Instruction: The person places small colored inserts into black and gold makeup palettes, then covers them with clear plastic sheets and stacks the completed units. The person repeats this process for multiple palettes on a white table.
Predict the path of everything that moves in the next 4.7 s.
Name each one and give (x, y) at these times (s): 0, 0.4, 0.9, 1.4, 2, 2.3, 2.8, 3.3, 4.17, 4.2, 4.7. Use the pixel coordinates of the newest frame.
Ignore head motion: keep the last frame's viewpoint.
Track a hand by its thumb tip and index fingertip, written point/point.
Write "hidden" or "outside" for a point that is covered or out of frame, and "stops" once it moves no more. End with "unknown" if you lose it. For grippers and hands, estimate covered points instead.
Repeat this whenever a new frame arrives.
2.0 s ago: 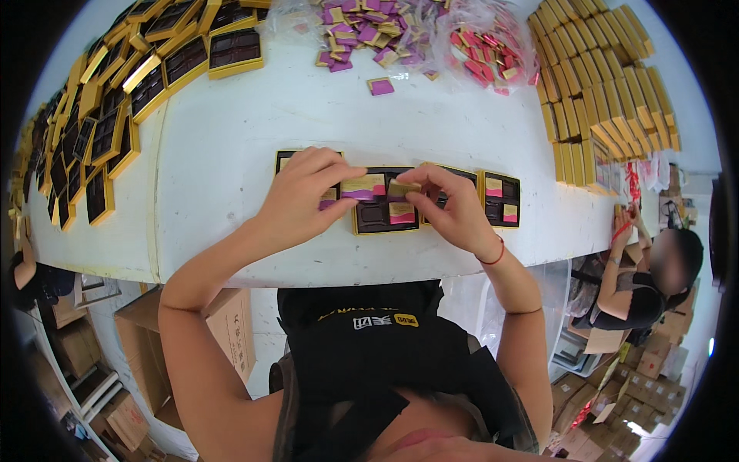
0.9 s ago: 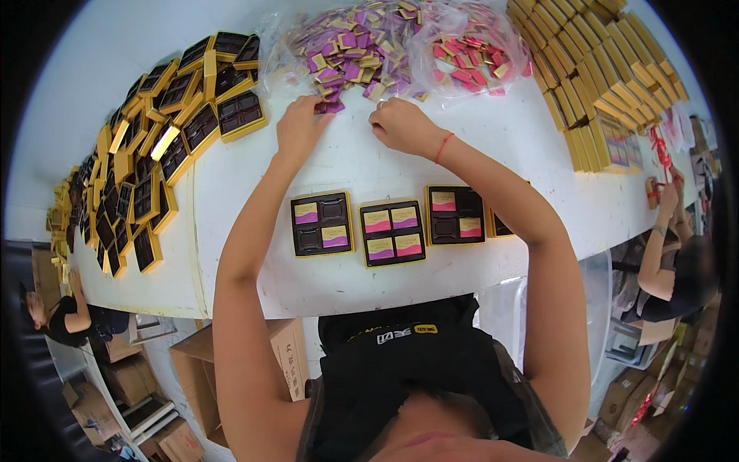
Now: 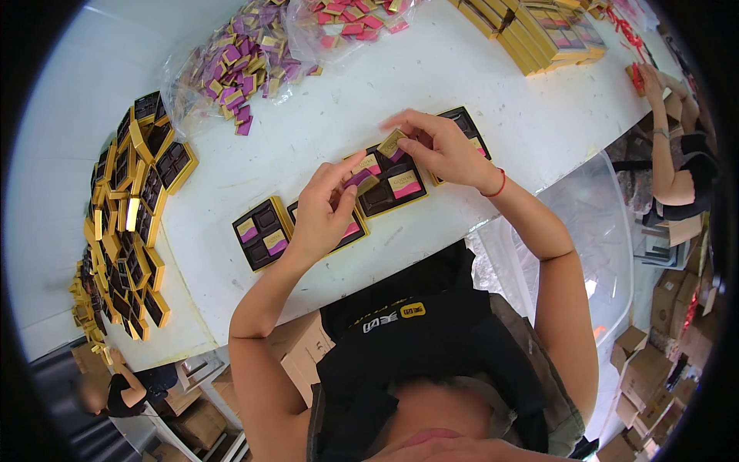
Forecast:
black and gold palette: (460, 139) (460, 139) (460, 139) (460, 139) (460, 139) (460, 139) (460, 139) (460, 139) (452, 153) (453, 152) (434, 141)
purple and gold insert: (360, 181) (362, 185) (382, 195) (370, 206) stops
purple and gold insert: (393, 146) (392, 158) (394, 159) (384, 166) stops
purple and gold insert: hidden hidden hidden hidden (229, 128) (247, 136) (437, 148) (443, 162) (433, 160) (433, 160) (427, 159)
purple and gold insert: hidden hidden hidden hidden (269, 81) (275, 95) (463, 122) (457, 129) (447, 125) stops
left hand: (354, 189)/(361, 163) (365, 188)/(358, 184) (371, 203)/(371, 198) (378, 231)/(380, 195) (220, 131)/(224, 128) (236, 138)/(242, 131) (424, 149)/(425, 133) (432, 166)/(425, 152) (441, 207)/(452, 161) (441, 208)/(453, 162) (378, 72)/(378, 58)
right hand: (402, 144)/(393, 132) (404, 155)/(403, 148) (403, 158)/(399, 150) (412, 219)/(400, 164) (281, 85)/(274, 76) (289, 106)/(282, 89) (468, 122)/(460, 115) (458, 128)/(451, 118) (461, 186)/(461, 128) (461, 187)/(462, 128) (451, 154)/(443, 109)

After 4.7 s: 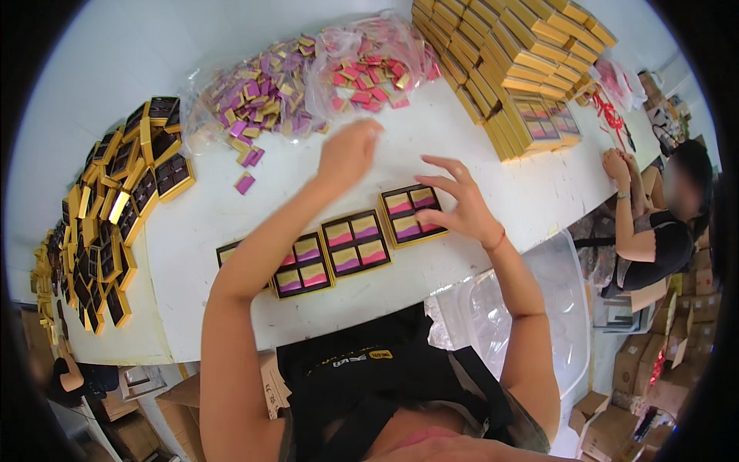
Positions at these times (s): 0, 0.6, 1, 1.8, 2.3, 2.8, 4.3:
pink and gold insert: hidden (285, 149) (226, 257) (247, 282) hidden hidden (232, 286)
pink and gold insert: hidden (374, 86) (336, 85) (223, 263) hidden hidden (237, 264)
left hand: (375, 142)/(377, 129) (285, 150)/(284, 143) (222, 259)/(217, 241) (258, 296)/(243, 269) (257, 292)/(243, 268) (447, 338)/(457, 329) (246, 296)/(202, 241)
right hand: (424, 225)/(424, 185) (378, 96)/(383, 83) (351, 82)/(351, 61) (248, 241)/(245, 237) (276, 266)/(268, 253) (506, 319)/(533, 309) (326, 265)/(333, 212)

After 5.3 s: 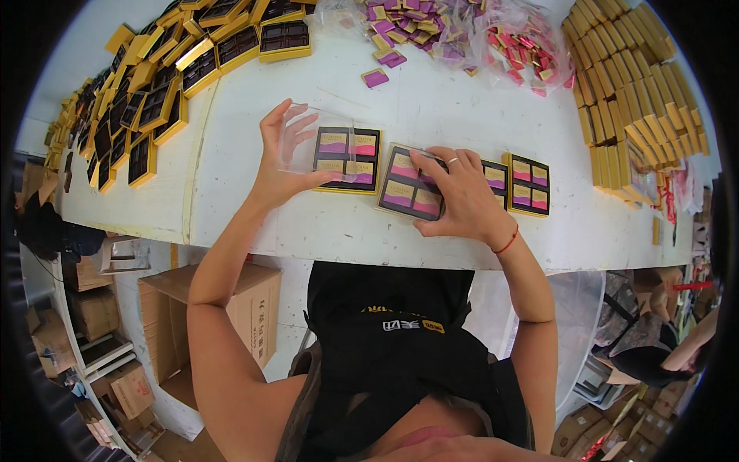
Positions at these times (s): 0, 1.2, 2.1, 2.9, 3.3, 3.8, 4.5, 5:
black and gold palette: (348, 159) (334, 161) (290, 150) stops
black and gold palette: (413, 184) (412, 191) (421, 194) (354, 136) stops
clear plastic lid: (318, 144) (334, 158) (291, 146) stops
clear plastic lid: (413, 181) (412, 190) (422, 193) (354, 134) stops
clear plastic lid: hidden hidden hidden hidden hidden (523, 351) (572, 366) (506, 218)
clear plastic lid: hidden hidden hidden hidden hidden (524, 352) (573, 366) (528, 222)
purple and gold insert: (398, 194) hidden hidden hidden hidden hidden hidden (340, 149)
purple and gold insert: hidden hidden (437, 182) hidden hidden hidden hidden (367, 120)
pink and gold insert: (330, 170) (320, 170) (274, 162) stops
left hand: (335, 178)/(288, 97) (335, 195)/(322, 120) (410, 226)/(448, 173) (459, 303)/(494, 278) (494, 309)/(512, 302) (487, 306)/(498, 297) (499, 317)/(515, 304) (499, 259)/(502, 166)
right hand: (425, 221)/(417, 155) (353, 202)/(329, 133) (426, 258)/(451, 227) (478, 346)/(515, 339) (511, 341)/(531, 344) (503, 337)/(517, 339) (567, 374)/(562, 373) (538, 249)/(533, 243)

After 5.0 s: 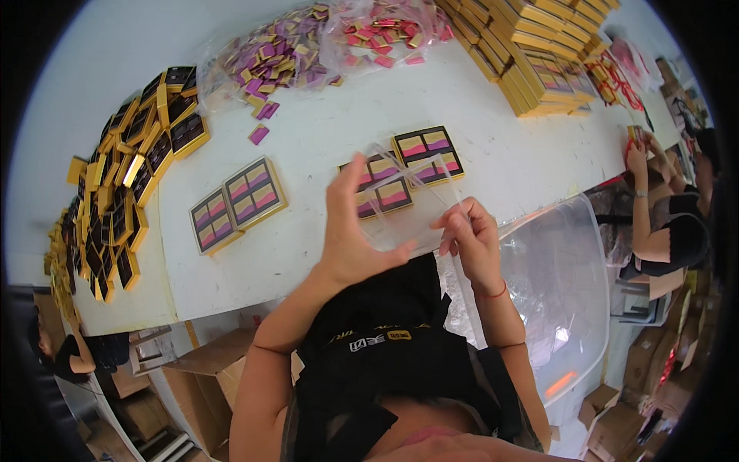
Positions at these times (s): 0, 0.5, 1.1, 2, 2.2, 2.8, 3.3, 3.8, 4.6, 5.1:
black and gold palette: (215, 221) (215, 221) (215, 221) (215, 221) (215, 221) (215, 221) (215, 221) (215, 221) (215, 236) (230, 218)
black and gold palette: (254, 193) (254, 193) (254, 193) (254, 193) (254, 193) (254, 193) (254, 193) (254, 193) (254, 193) (269, 180)
black and gold palette: (376, 185) (376, 185) (376, 185) (372, 185) (376, 185) (338, 202) (343, 205) (210, 221) (212, 222) (229, 210)
black and gold palette: (428, 156) (428, 156) (428, 156) (428, 156) (428, 156) (428, 156) (428, 156) (428, 156) (240, 196) (267, 174)
clear plastic lid: (390, 202) (320, 194) (316, 203) (373, 184) (376, 184) (339, 201) (343, 203) (210, 220) (213, 220) (228, 210)
clear plastic lid: (427, 193) (428, 154) (426, 153) (426, 151) (426, 151) (426, 151) (426, 151) (426, 151) (237, 195) (266, 172)
purple and gold insert: (366, 202) (366, 202) (366, 202) (366, 201) (371, 202) (330, 216) (337, 216) (276, 226) (208, 238) hidden
purple and gold insert: (383, 169) (383, 169) (383, 169) hidden hidden hidden hidden hidden (221, 204) hidden
purple and gold insert: (423, 170) (423, 170) (423, 170) (423, 170) (423, 170) (423, 170) (423, 170) (423, 170) (235, 211) hidden
left hand: (409, 243)/(358, 159) (302, 216)/(307, 161) (295, 225)/(298, 167) (360, 224)/(302, 176) (306, 232)/(264, 196) (344, 234)/(306, 170) (352, 242)/(313, 192) (196, 226)/(192, 215) (191, 241)/(193, 223) (208, 217)/(211, 201)
right hand: (454, 214)/(450, 210) (457, 155)/(466, 139) (430, 194)/(410, 127) (405, 222)/(349, 179) (406, 216)/(349, 175) (365, 234)/(324, 183) (367, 231)/(329, 185) (241, 251)/(195, 209) (259, 226)/(221, 171) (271, 181)/(290, 144)

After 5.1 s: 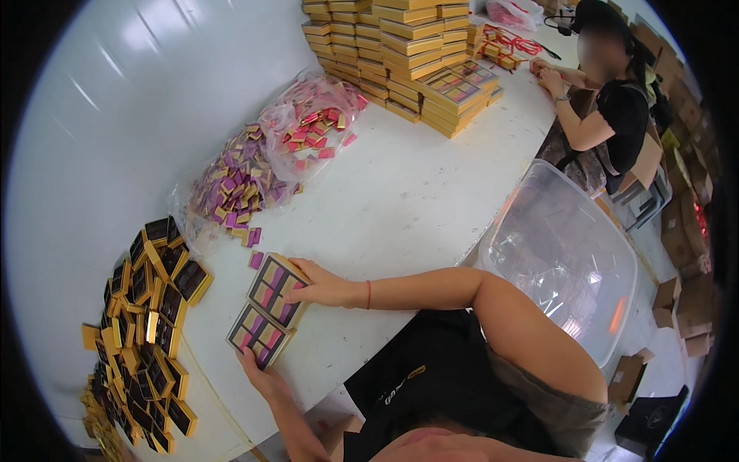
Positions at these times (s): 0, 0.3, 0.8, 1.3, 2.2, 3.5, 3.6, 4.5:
black and gold palette: (263, 340) (293, 315) hidden hidden hidden hidden hidden hidden
black and gold palette: (283, 295) (285, 264) hidden hidden hidden hidden hidden hidden
black and gold palette: (259, 334) (288, 308) (366, 268) (451, 66) hidden hidden hidden hidden
black and gold palette: (279, 290) (282, 256) (379, 242) (453, 43) hidden hidden hidden hidden
clear plastic lid: (257, 334) (288, 308) hidden hidden hidden hidden hidden hidden
clear plastic lid: (278, 289) (281, 255) (378, 241) (452, 39) hidden hidden hidden hidden
black and gold palette: (192, 281) (192, 281) (192, 281) (192, 281) (252, 297) (356, 240) (357, 239) (374, 221)
black and gold palette: hidden hidden hidden hidden (167, 385) (168, 375) (175, 375) (266, 329)
purple and gold insert: (255, 260) (255, 260) (255, 260) (255, 260) (255, 260) (255, 260) (255, 260) (279, 235)
left hand: (243, 346)/(238, 332) (259, 320)/(260, 301) (336, 259)/(348, 234) (431, 55)/(430, 64) (281, 326)/(278, 310) (179, 378)/(172, 380) (189, 374)/(182, 378) (257, 248)/(246, 239)
right hand: (286, 295)/(285, 259) (292, 265)/(289, 230) (405, 235)/(390, 217) (485, 38)/(471, 39) (288, 318)/(238, 288) (372, 257)/(350, 205) (373, 258)/(351, 209) (288, 232)/(280, 233)

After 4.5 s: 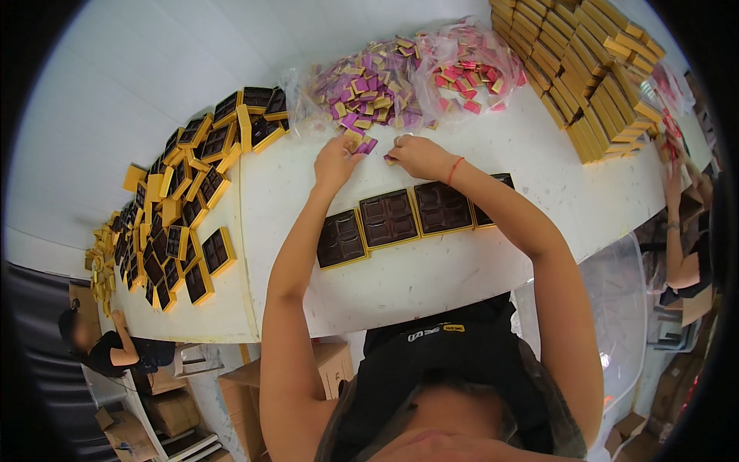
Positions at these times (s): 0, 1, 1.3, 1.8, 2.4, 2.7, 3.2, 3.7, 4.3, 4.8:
purple and gold insert: (352, 143) (330, 237) stops
purple and gold insert: (391, 158) (352, 257) (354, 256) (354, 256) (354, 256) (354, 256) (354, 256) (354, 256) hidden hidden
purple and gold insert: hidden (350, 138) (350, 138) (348, 146) (378, 209) (386, 209) (384, 202) stops
purple and gold insert: hidden (364, 148) (364, 148) (386, 169) (401, 228) (400, 231) (403, 230) (403, 230) (403, 230) hidden
purple and gold insert: hidden hidden hidden hidden hidden hidden (350, 120) (362, 142) (424, 199) (424, 202)
purple and gold insert: hidden hidden hidden hidden hidden hidden (386, 108) (409, 137) (451, 208) (452, 217)
left hand: (359, 158)/(352, 145) (336, 255)/(332, 233) (333, 192)/(331, 182) (355, 154)/(345, 137) (377, 226)/(383, 203) (383, 243)/(382, 208) (352, 126)/(341, 117) (357, 143)/(357, 136) (419, 201)/(416, 193) (417, 204)/(411, 196)
right hand: (399, 159)/(391, 155) (364, 273)/(358, 259) (371, 184)/(363, 177) (392, 176)/(390, 169) (409, 227)/(406, 220) (414, 234)/(406, 226) (384, 119)/(383, 114) (423, 142)/(414, 144) (461, 213)/(454, 202) (461, 219)/(460, 212)

